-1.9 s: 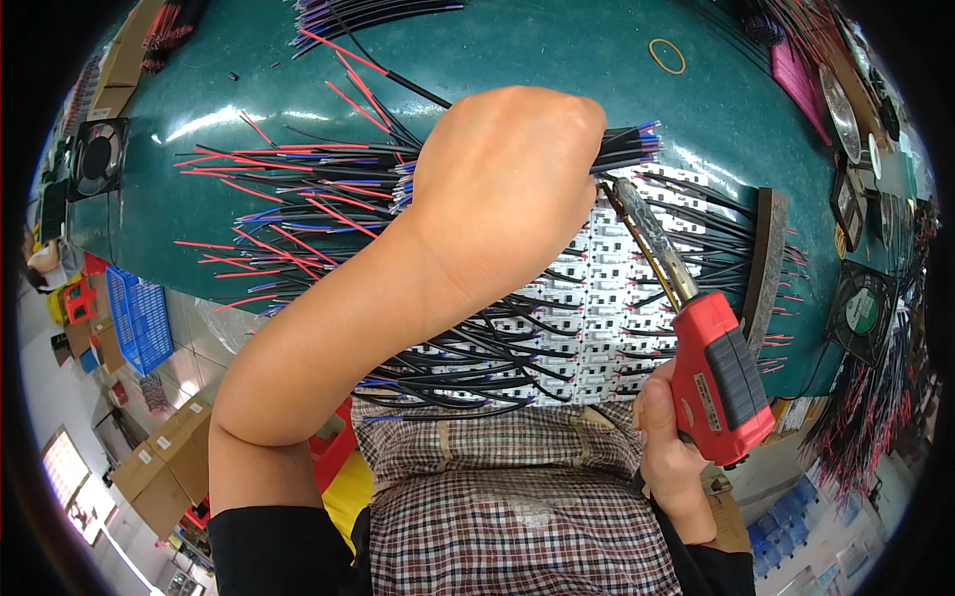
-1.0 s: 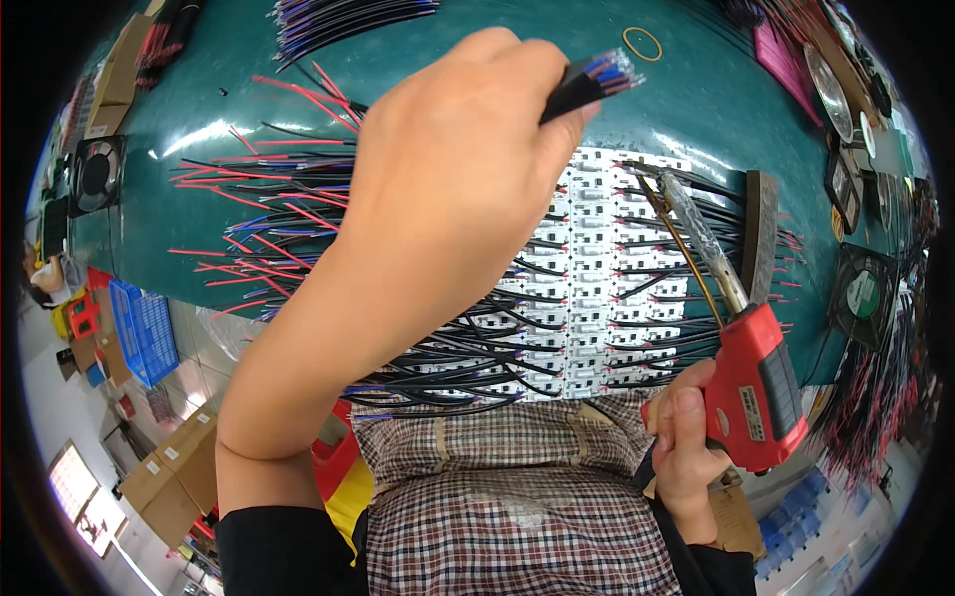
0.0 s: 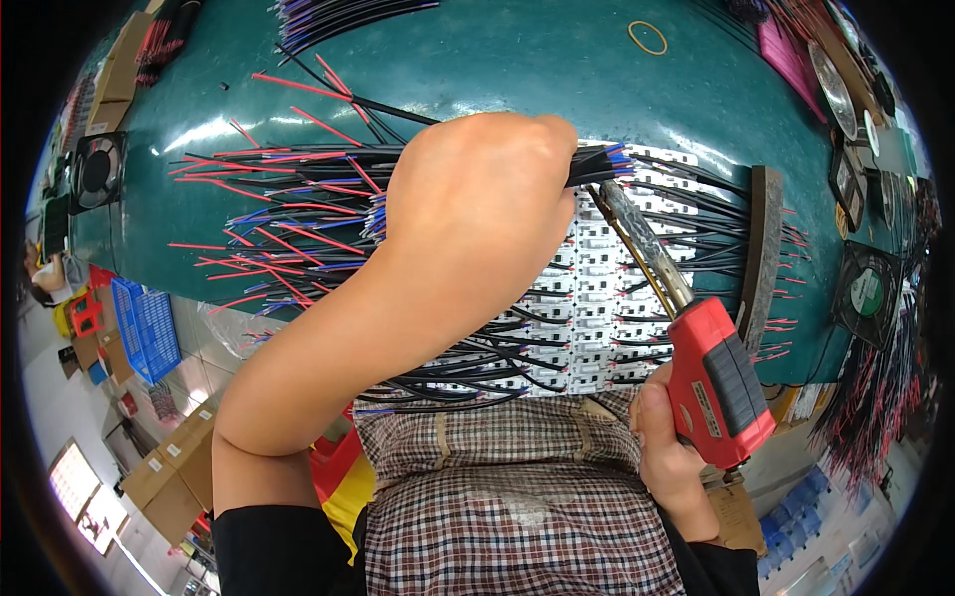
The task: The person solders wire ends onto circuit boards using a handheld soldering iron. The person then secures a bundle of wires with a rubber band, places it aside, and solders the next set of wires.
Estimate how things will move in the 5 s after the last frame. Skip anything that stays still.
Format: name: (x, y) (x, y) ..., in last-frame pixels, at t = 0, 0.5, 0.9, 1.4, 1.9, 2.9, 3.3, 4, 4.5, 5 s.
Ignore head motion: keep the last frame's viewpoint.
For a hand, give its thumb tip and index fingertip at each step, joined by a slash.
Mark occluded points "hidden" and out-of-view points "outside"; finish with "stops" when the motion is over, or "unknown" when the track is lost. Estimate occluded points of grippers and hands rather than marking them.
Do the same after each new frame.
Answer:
red soldering gun: (706, 338) (701, 336) (714, 345) (704, 343) (721, 357) (730, 378) (700, 368) (690, 365) stops
bundle of black wires with blue and white tips: (586, 165) (597, 166) (598, 165) (598, 165) (598, 166) (573, 171) (586, 182) (601, 192) (599, 180) (609, 189)
left hand: (560, 184)/(531, 169) (559, 187)/(541, 162) (558, 185)/(540, 163) (561, 180)/(542, 164) (558, 181)/(539, 168) (563, 191)/(541, 169) (562, 200)/(538, 184) (563, 206)/(540, 192) (560, 196)/(538, 183) (563, 204)/(544, 191)
right hand: (636, 390)/(651, 361) (627, 392)/(641, 365) (644, 392)/(659, 374) (636, 393)/(649, 369) (646, 397)/(658, 390) (653, 416)/(665, 398) (623, 417)/(637, 397) (618, 416)/(633, 400) (616, 421)/(631, 405) (615, 421)/(627, 407)

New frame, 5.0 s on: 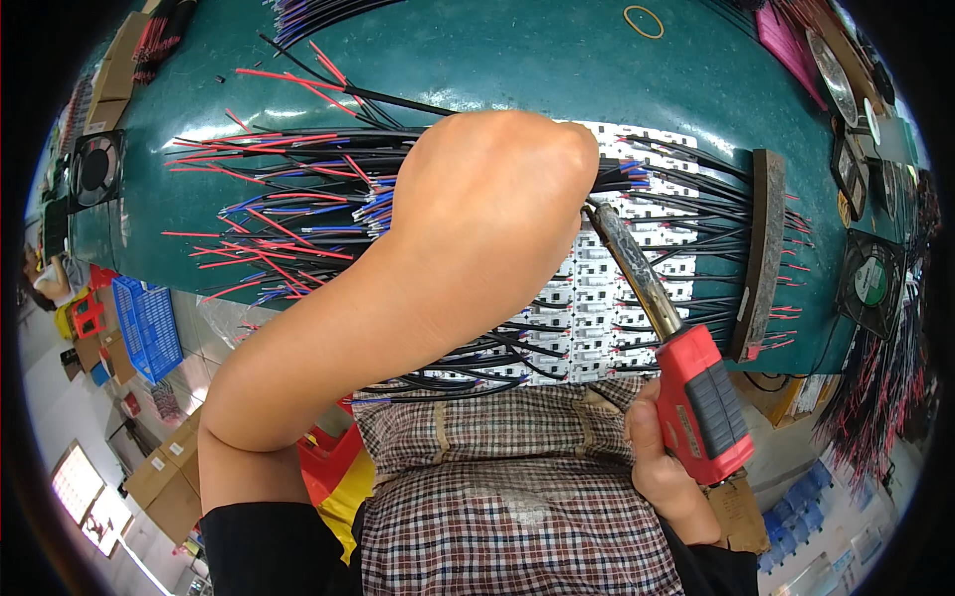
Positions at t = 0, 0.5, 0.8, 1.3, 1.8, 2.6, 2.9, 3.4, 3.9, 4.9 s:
red soldering gun: (692, 364) (723, 375) (735, 384) (699, 390) (687, 375) (693, 383) (690, 378) (686, 379) (705, 389) (704, 402)
bundle of black wires with blue and white tips: (607, 174) (597, 162) (600, 121) (582, 202) (592, 207) (599, 197) (594, 193) (597, 194) (600, 194) (590, 222)
left hand: (560, 190)/(540, 177) (577, 182)/(555, 152) (595, 150)/(565, 122) (559, 217)/(545, 193) (559, 224)/(543, 200) (561, 217)/(544, 195) (561, 212)/(547, 183) (556, 209)/(545, 184) (555, 207)/(541, 186) (569, 238)/(550, 216)
right hand: (617, 415)/(629, 400) (646, 412)/(657, 408) (660, 413)/(667, 408) (628, 431)/(640, 407) (617, 421)/(629, 403) (619, 427)/(632, 407) (617, 422)/(630, 406) (617, 422)/(629, 407) (632, 427)/(643, 419) (640, 437)/(653, 409)

